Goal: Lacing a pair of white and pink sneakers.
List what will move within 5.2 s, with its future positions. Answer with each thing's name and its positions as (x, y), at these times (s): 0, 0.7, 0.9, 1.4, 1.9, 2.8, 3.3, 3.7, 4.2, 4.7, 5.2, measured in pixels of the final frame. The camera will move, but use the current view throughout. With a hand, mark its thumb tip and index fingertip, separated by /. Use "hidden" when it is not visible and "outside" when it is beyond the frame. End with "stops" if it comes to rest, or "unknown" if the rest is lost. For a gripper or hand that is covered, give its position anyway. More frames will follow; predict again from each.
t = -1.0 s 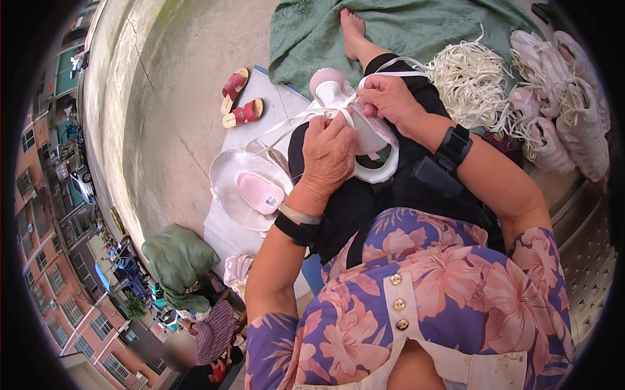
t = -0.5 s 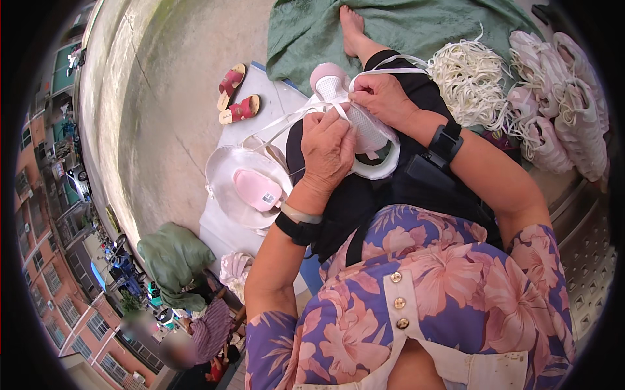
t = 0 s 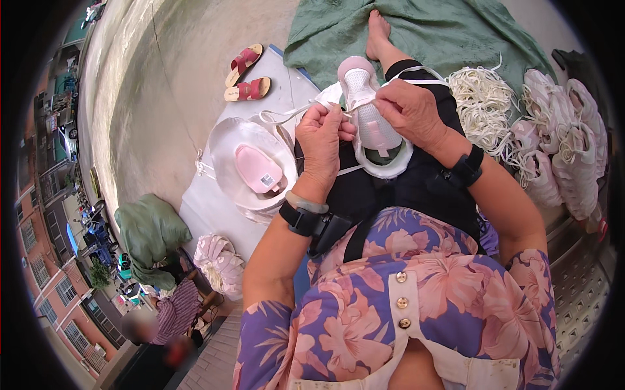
white shoelace: (355, 105) (350, 85) (350, 84) (350, 85) (353, 93) (357, 94) (354, 97) (351, 92) (383, 99) (394, 111) (376, 113)
left hand: (337, 106)/(339, 110) (347, 94)/(344, 92) (347, 95)/(343, 92) (349, 95)/(342, 87) (365, 121)/(346, 96) (360, 119)/(353, 115) (345, 117)/(344, 112) (346, 113)/(350, 106) (356, 114)/(342, 94) (355, 98)/(361, 86) (339, 95)/(343, 87)
right hand: (380, 102)/(384, 102) (379, 114)/(363, 96) (379, 112)/(363, 94) (378, 111)/(364, 92) (372, 115)/(360, 88) (363, 105)/(360, 83) (362, 108)/(357, 87) (359, 113)/(357, 105) (492, 167)/(503, 175) (461, 137)/(466, 130) (405, 136)/(410, 136)

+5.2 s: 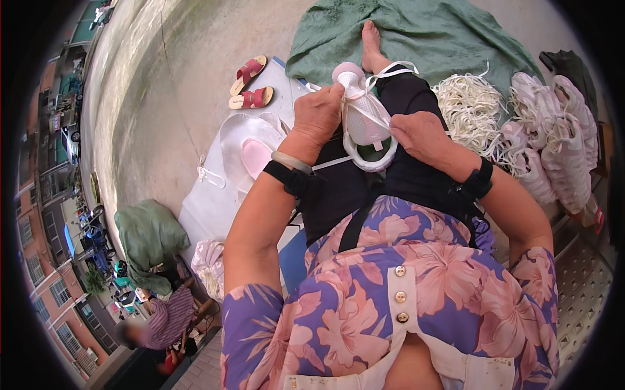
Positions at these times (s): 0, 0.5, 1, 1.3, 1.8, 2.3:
white shoelace: (367, 111) (377, 122) (363, 108) (363, 104) (365, 96) (366, 88)
left hand: (335, 96)/(338, 89) (347, 107)/(343, 101) (354, 95)/(328, 82) (360, 102)/(334, 82) (362, 100)/(342, 78) (367, 101)/(364, 100)
right hand: (393, 131)/(398, 131) (478, 206)/(482, 213) (372, 114)/(378, 89) (366, 119)/(372, 93) (382, 105)/(368, 92) (377, 103)/(366, 95)

